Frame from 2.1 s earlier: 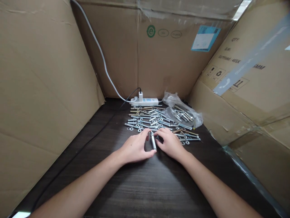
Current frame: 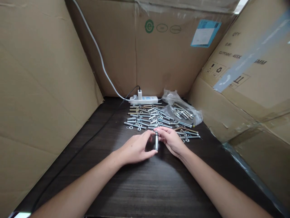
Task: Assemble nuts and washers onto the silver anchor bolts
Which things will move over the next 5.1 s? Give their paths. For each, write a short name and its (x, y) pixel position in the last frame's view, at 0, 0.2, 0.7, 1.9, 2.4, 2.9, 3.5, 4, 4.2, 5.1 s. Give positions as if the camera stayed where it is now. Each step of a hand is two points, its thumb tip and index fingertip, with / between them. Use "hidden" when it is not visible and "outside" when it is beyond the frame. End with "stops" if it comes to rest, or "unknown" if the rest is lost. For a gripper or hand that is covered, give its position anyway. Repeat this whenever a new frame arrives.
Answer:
silver anchor bolt: (156, 141) (157, 143) (154, 147) (154, 144) (155, 141) (153, 141) (151, 134) stops
silver hex nut: hidden hidden hidden hidden hidden (156, 127) (155, 133) stops
left hand: (156, 152)/(157, 137) (155, 154)/(155, 134) (153, 158)/(157, 136) (152, 154)/(155, 134) (153, 149)/(157, 134) (151, 148)/(158, 137) (152, 136)/(153, 134) (152, 134)/(155, 137) stops
right hand: (157, 130)/(154, 131) (156, 131)/(154, 133) (153, 136)/(151, 134) (154, 135)/(151, 135) (157, 130)/(154, 130) (157, 131)/(156, 128) (155, 137)/(153, 130) (156, 137)/(152, 132) stops

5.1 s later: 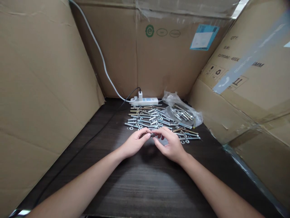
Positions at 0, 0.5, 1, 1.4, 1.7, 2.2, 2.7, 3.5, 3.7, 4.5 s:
right hand: (156, 140)/(151, 134) (156, 139)/(154, 134) (155, 138)/(156, 139) (157, 140)/(153, 136) (157, 136)/(158, 141) (155, 137)/(155, 138) (155, 140)/(153, 136) stops

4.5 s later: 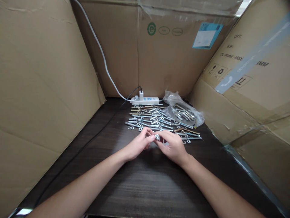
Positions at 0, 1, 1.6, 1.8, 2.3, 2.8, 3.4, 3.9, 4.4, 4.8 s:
right hand: (156, 140)/(153, 137) (155, 143)/(153, 137) stops

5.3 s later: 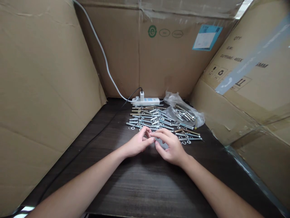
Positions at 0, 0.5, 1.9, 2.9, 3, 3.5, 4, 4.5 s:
silver anchor bolt: (154, 140) (152, 140) (151, 139) (151, 141) (152, 142) (152, 142) (152, 142) (158, 135)
left hand: (155, 138)/(151, 135) (156, 138)/(152, 136) (150, 131)/(152, 137) (151, 132)/(152, 138) (152, 134)/(153, 139) (154, 137)/(155, 140) (153, 135)/(155, 140) (156, 139)/(155, 146)
right hand: (157, 143)/(151, 136) (155, 144)/(151, 136) (156, 144)/(152, 136) (156, 144)/(150, 133) (156, 143)/(150, 135) (156, 145)/(150, 140) (155, 144)/(153, 139) (163, 133)/(161, 130)

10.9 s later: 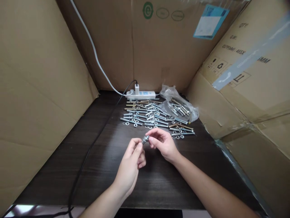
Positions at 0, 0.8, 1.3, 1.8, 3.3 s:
silver anchor bolt: (145, 140) (151, 132) (185, 106) (186, 109) hidden
left hand: (143, 142)/(143, 145) (150, 131)/(150, 131) (119, 89)/(120, 92) (125, 115)/(126, 116) (121, 121)/(123, 120)
right hand: (148, 139)/(147, 137) (150, 135)/(149, 129) (181, 107)/(183, 105) (184, 110)/(184, 109) (139, 131)/(139, 128)

